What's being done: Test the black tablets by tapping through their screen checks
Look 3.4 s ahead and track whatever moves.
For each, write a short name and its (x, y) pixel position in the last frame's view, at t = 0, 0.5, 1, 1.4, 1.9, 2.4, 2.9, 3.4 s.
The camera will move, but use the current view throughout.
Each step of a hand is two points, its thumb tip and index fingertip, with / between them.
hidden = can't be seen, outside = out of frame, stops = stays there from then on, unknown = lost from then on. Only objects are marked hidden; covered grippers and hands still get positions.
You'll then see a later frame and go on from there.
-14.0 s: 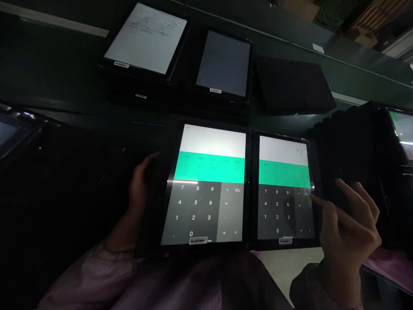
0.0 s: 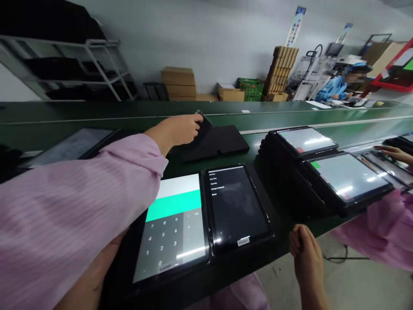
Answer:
right hand: (298, 221)/(293, 232) (284, 195)/(283, 203) (246, 205)/(245, 208) (220, 195)/(220, 188) (220, 187)/(219, 181) (215, 194)/(210, 191) (200, 205)/(195, 202) (216, 191)/(218, 186)

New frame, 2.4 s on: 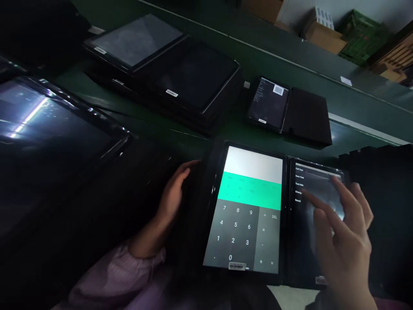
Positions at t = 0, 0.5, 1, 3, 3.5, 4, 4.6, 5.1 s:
right hand: (309, 210)/(295, 196) (283, 211)/(272, 198) (310, 205)/(301, 191) unknown

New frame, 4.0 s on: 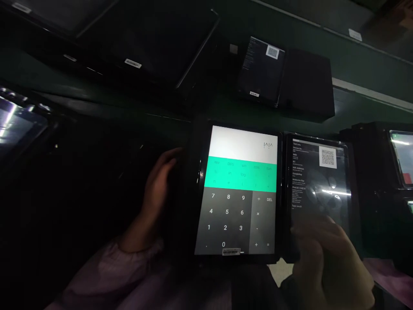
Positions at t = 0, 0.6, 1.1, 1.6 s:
right hand: (300, 233)/(292, 243) (252, 209)/(241, 200) (226, 215)/(211, 200) (268, 196)/(260, 183)

